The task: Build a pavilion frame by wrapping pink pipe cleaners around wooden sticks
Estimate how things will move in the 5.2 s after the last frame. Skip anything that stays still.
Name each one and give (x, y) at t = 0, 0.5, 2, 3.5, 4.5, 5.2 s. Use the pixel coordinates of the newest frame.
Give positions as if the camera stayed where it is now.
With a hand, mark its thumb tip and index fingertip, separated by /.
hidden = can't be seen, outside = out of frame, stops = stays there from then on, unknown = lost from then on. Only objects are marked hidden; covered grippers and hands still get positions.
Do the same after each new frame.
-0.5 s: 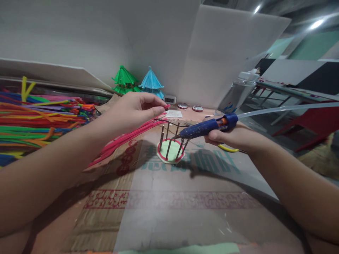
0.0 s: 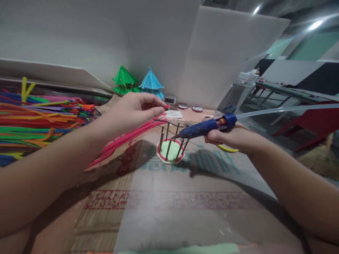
blue hot glue gun: hidden hidden (216, 125) (183, 108) stops
short pink pipe cleaner piece: (166, 107) (166, 108) (167, 111) (165, 100) (173, 127) (175, 136)
left hand: (166, 110)/(165, 110) (168, 111)/(168, 112) (167, 113)/(166, 113) (163, 104)/(161, 108) (176, 134)/(168, 139) (174, 145)/(173, 129)

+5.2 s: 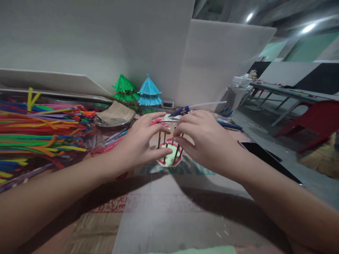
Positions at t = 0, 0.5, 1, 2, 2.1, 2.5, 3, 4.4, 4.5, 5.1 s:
left hand: (171, 148)/(170, 133) (170, 146)/(167, 144) (171, 146)/(167, 147) (169, 127)/(170, 128) (177, 123)/(175, 127) (176, 129)/(179, 130) (178, 139)/(176, 138) (175, 139)/(172, 142) stops
right hand: (174, 136)/(175, 140) (173, 136)/(175, 142) (172, 138)/(175, 144) (187, 153)/(189, 159) (182, 157)/(182, 157) (177, 157)/(173, 150) (176, 155)/(169, 156) (173, 157)/(173, 163) stops

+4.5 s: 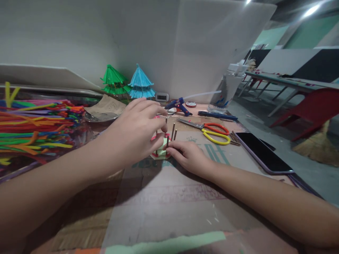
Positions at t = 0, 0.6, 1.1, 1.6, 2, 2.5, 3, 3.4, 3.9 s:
left hand: (165, 133)/(163, 134) (163, 131)/(162, 135) (164, 136)/(167, 131) (160, 143)/(159, 128) (160, 141)/(159, 137) (160, 140)/(159, 139) (160, 140)/(160, 140) (161, 140)/(160, 140) (160, 140)/(160, 136)
right hand: (166, 150)/(165, 156) (166, 150)/(165, 155) (167, 149)/(163, 147) (175, 145)/(173, 136) (162, 116)/(160, 120) (162, 125)/(160, 130) (157, 130)/(160, 138) (158, 131)/(160, 139) (165, 118)/(168, 124)

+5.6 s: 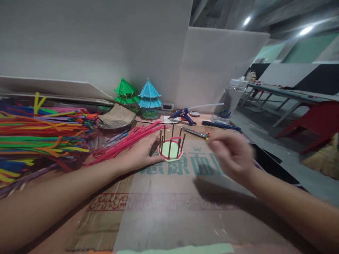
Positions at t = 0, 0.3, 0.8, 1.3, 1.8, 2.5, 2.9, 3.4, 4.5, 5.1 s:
long pink pipe cleaner: hidden hidden hidden hidden hidden hidden (148, 129) (148, 123) (325, 108) (315, 127)
long pink pipe cleaner: hidden hidden hidden hidden hidden hidden (149, 132) (145, 129) (146, 182) (146, 182)
left hand: (167, 158)/(168, 137) (167, 158)/(167, 140) (167, 157)/(166, 143) (167, 157)/(167, 141) (167, 156)/(168, 140) (154, 142)/(157, 139) (142, 136)/(139, 139) (140, 123)/(141, 125) (179, 130)/(169, 140) (179, 126)/(180, 129)

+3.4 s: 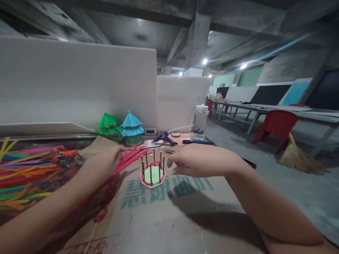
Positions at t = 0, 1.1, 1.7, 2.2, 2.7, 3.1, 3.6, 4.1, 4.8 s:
long pink pipe cleaner: (129, 152) (214, 137) (204, 151) (175, 136) (171, 136) (172, 135) (170, 135) (170, 137) (180, 145)
long pink pipe cleaner: (127, 158) (124, 217) (124, 217) (124, 217) (165, 213) (144, 157) (136, 153) hidden hidden
left hand: (121, 153)/(122, 155) (148, 159)/(143, 167) (152, 154)/(154, 155) (154, 160)/(156, 161) (158, 210)/(154, 215) (137, 164)/(135, 166) (148, 155)/(143, 155) (152, 167)/(145, 168) (143, 167)/(140, 168)
right hand: (174, 172)/(169, 173) (265, 73)/(249, 88) (193, 128)/(185, 122) (178, 138)/(170, 139) (176, 137)/(173, 141) (177, 136)/(173, 140) (176, 136)/(172, 139) (175, 137)/(171, 139) (170, 143)/(166, 146)

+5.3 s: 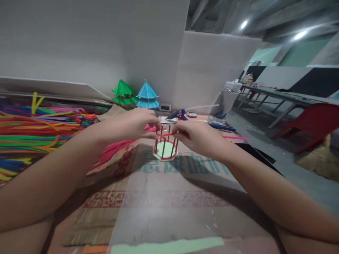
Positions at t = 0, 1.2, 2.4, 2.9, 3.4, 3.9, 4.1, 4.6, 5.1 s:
long pink pipe cleaner: (228, 137) (170, 136) (169, 137) (169, 138) (169, 138) (169, 139) stops
left hand: (160, 137)/(158, 134) (162, 134)/(164, 137) (162, 135)/(161, 138) stops

